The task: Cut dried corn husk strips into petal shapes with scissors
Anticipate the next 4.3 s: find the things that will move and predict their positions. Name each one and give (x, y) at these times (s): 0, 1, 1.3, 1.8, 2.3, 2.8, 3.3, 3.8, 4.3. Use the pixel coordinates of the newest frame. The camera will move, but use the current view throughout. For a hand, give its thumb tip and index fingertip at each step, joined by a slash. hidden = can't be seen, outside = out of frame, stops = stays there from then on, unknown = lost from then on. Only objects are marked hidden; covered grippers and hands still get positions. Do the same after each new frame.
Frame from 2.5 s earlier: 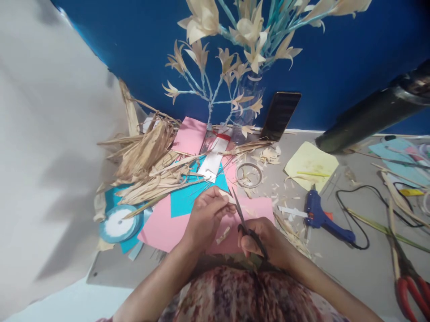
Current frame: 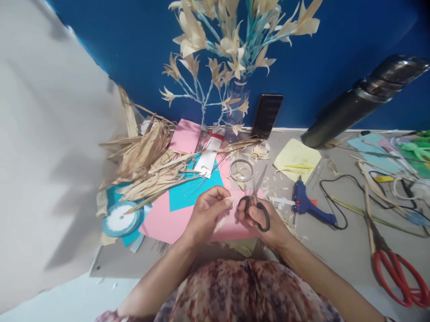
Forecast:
black-handled scissors: (254, 199) (239, 227) (239, 228) (238, 230) (239, 230) (256, 202) (265, 199) stops
small corn husk piece: (228, 199) (221, 206) (221, 207) (219, 209) (217, 209) (225, 197) (245, 211) (248, 212) (247, 208)
left hand: (233, 201)/(228, 203) (220, 209)/(218, 207) (218, 211)/(217, 209) (218, 212)/(215, 211) (217, 212)/(217, 212) (228, 199)/(224, 201) (250, 216)/(239, 214) (251, 216)/(244, 217) (250, 212)/(244, 213)
right hand: (248, 209)/(241, 213) (236, 245)/(243, 252) (238, 248)/(245, 254) (241, 251)/(245, 256) (239, 250)/(244, 257) (239, 220)/(241, 216) (246, 212)/(247, 207) (250, 210)/(250, 206) (247, 209)/(249, 204)

